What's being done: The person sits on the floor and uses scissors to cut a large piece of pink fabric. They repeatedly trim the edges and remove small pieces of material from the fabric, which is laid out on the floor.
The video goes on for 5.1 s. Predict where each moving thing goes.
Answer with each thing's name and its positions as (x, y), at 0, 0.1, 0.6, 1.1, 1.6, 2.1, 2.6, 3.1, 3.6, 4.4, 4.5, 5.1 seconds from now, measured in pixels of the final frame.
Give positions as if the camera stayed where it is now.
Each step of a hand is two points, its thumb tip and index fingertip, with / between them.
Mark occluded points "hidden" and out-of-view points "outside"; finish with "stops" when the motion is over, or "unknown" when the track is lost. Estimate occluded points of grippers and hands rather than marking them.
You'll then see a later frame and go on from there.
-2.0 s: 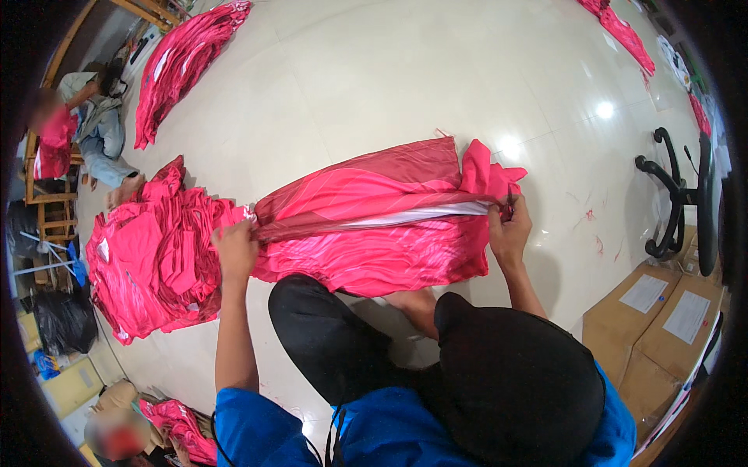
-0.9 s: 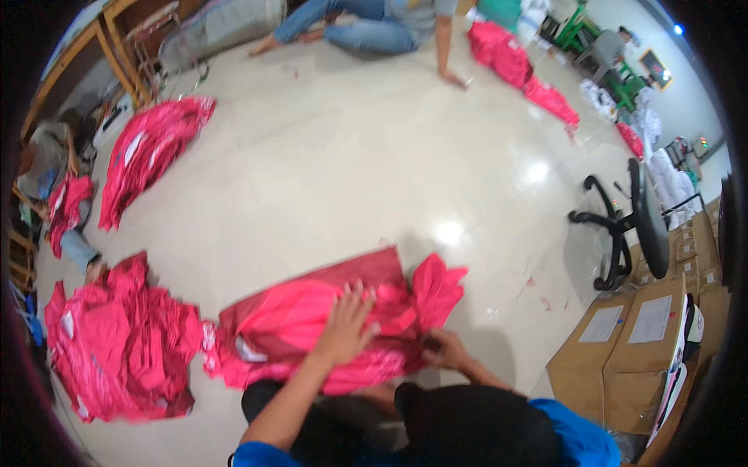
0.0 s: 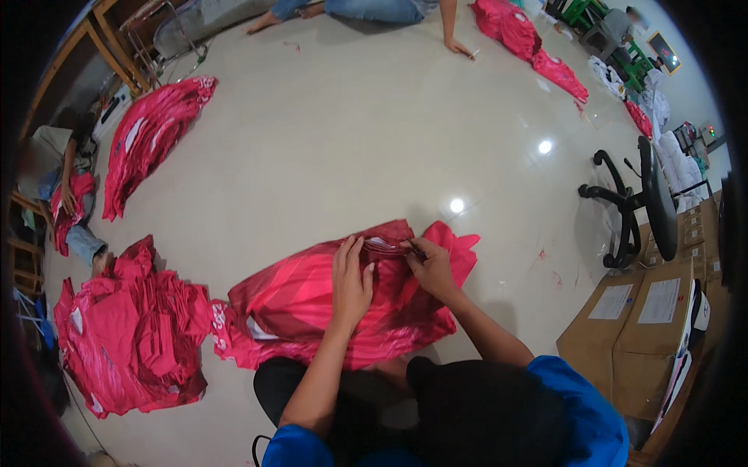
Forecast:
pink and maroon jersey fabric: (339, 298) (332, 300) (339, 297) (337, 298) (337, 303) (332, 298) (331, 298) (332, 299) (324, 302) (330, 312) (327, 306) (335, 301)
small thread snips: (417, 251) (417, 258) (419, 256) (414, 262) (420, 259) (446, 148) (435, 145) (422, 119) (395, 100) (404, 166) (402, 195) (413, 247)
left hand: (372, 263)/(363, 239) (377, 265)/(371, 242) (380, 267)/(377, 263) (397, 283)/(394, 275) (388, 265)/(388, 259) (398, 269)/(395, 264) (396, 266)/(394, 262) (384, 260)/(386, 257) (395, 269)/(395, 260) (379, 252)/(379, 249) (377, 253)/(378, 249) (386, 259)/(380, 251)
right hand: (407, 253)/(406, 243) (407, 260)/(406, 251) (404, 262)/(405, 254) (399, 267)/(403, 271) (407, 261)/(407, 263) (455, 138)/(432, 142) (440, 134)/(421, 133) (422, 117)/(411, 116) (396, 103)/(390, 103) (388, 174)/(401, 185) (386, 207)/(394, 216) (395, 258)/(393, 261)

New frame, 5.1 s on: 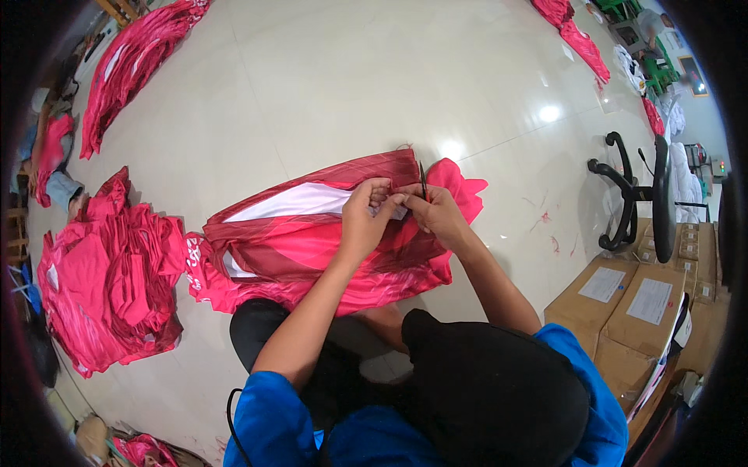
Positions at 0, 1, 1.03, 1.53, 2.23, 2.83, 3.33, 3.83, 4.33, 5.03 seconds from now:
small thread snips: (423, 183) (430, 190) (429, 190) (426, 179) (427, 170) (420, 220) (416, 213) stops
left hand: (391, 193)/(384, 183) (387, 189)/(390, 189) (389, 190)/(392, 190) (390, 190)/(392, 189) (389, 186)/(392, 187) (388, 186)/(393, 184) (392, 190)/(394, 191) stops
right hand: (402, 194)/(398, 196) (407, 193)/(399, 194) (407, 194)/(399, 194) (408, 187)/(407, 193) (413, 176)/(413, 187) (422, 211)/(411, 222) (422, 200)/(406, 217) (420, 201)/(409, 219) stops

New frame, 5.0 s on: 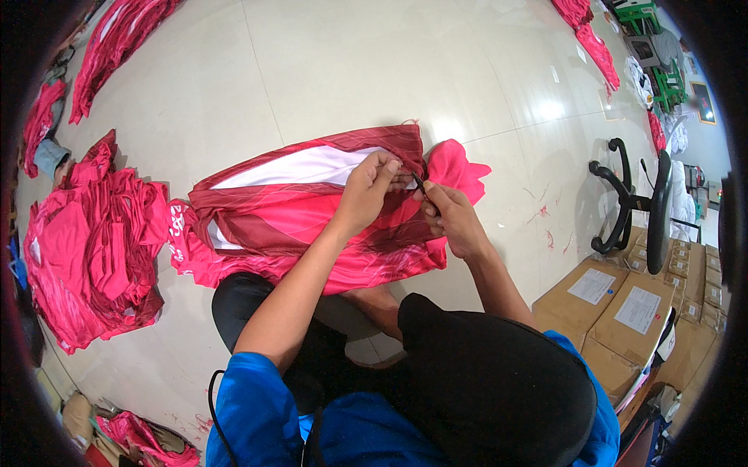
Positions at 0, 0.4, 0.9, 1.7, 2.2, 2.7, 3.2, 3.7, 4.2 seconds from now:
small thread snips: (422, 188) (415, 184) (414, 183) (414, 183) (436, 173) (425, 187) (415, 197) (418, 197) (402, 211)
left hand: (395, 162)/(401, 166) (397, 163)/(401, 168) (398, 165)/(402, 171) (398, 166)/(404, 171) (391, 159)/(395, 168) (387, 169)/(382, 175) (389, 183)/(382, 176) (382, 190)/(377, 187) (379, 194)/(375, 193)
right hand: (429, 182)/(415, 198) (422, 178)/(410, 196) (422, 177)/(411, 195) (422, 177)/(413, 195) (413, 179)/(423, 171) (413, 182)/(424, 180) (403, 194)/(414, 188) (406, 197)/(404, 199) (409, 195)/(386, 219)

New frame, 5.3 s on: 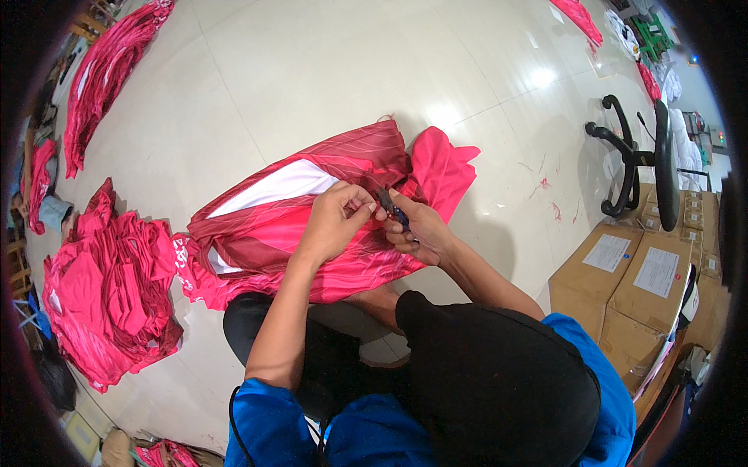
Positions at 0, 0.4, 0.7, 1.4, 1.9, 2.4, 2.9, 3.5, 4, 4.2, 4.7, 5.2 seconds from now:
small thread snips: (392, 207) (391, 207) (390, 207) (393, 211) (422, 217) (575, 182) (412, 193) (414, 167) (413, 166) (426, 160) (413, 176) (410, 173)
left hand: (369, 206)/(368, 205) (370, 207)/(367, 206) (372, 208)/(367, 207) (367, 206)/(363, 204) (402, 213)/(412, 203) (356, 189)/(365, 162) (373, 195)/(382, 178) (372, 170)/(372, 175) (383, 174)/(382, 176) (380, 172)/(384, 181) stops
right hand: (395, 191)/(383, 217) (394, 191)/(383, 217) (394, 192)/(385, 219) (396, 196)/(388, 221) (401, 220)/(400, 197) (565, 186)/(575, 182) (393, 195)/(398, 171) (404, 165)/(412, 178) (404, 163)/(411, 177) (403, 161)/(409, 159) (397, 178)/(401, 170) (392, 178)/(394, 178)

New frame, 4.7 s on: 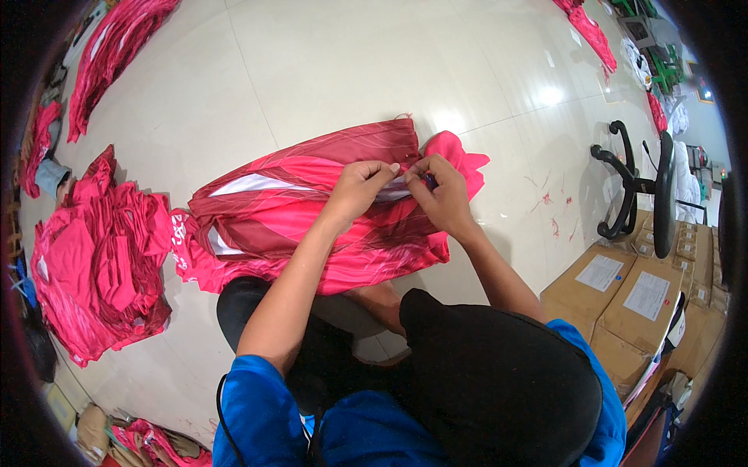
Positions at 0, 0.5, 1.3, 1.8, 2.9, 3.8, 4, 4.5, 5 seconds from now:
pink and maroon jersey fabric: (320, 212) (319, 213) (320, 211) (321, 211) (319, 212) (320, 212) (319, 212) (301, 223) (294, 226)
small thread snips: (427, 176) (424, 173) (426, 185) (423, 184) (423, 184) (434, 177) (428, 178) (425, 184) (550, 167)
right hand: (411, 177)/(415, 169) (406, 175)/(408, 176) (416, 190)/(419, 173) (416, 189)/(418, 173) (417, 190)/(419, 173) (410, 182)/(416, 168) (408, 177)/(411, 171) (407, 186)/(411, 169) (533, 163)/(541, 154)

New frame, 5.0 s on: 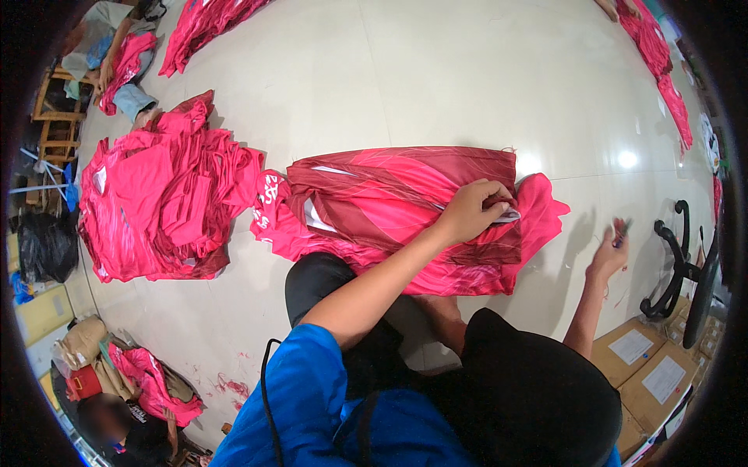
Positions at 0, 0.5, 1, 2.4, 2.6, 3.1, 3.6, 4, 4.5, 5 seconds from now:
pink and maroon jersey fabric: (397, 219) (409, 223) (422, 220) stops
small thread snips: (621, 233) (546, 223) (553, 246) (531, 204) stops
left hand: (504, 206)/(506, 200) (415, 209)/(419, 188) (297, 238)/(299, 230) (493, 195)/(493, 187) (496, 202)/(500, 190) (505, 206)/(506, 192) (502, 193)/(504, 196) (512, 198)/(510, 196) (504, 195)/(502, 200) (506, 199)/(506, 199)
right hand: (608, 226)/(617, 219) (524, 224)/(530, 219) (545, 239)/(549, 233) (519, 206)/(522, 196) (515, 206)/(517, 199) (514, 203)/(511, 207) (519, 207)/(518, 212) stops

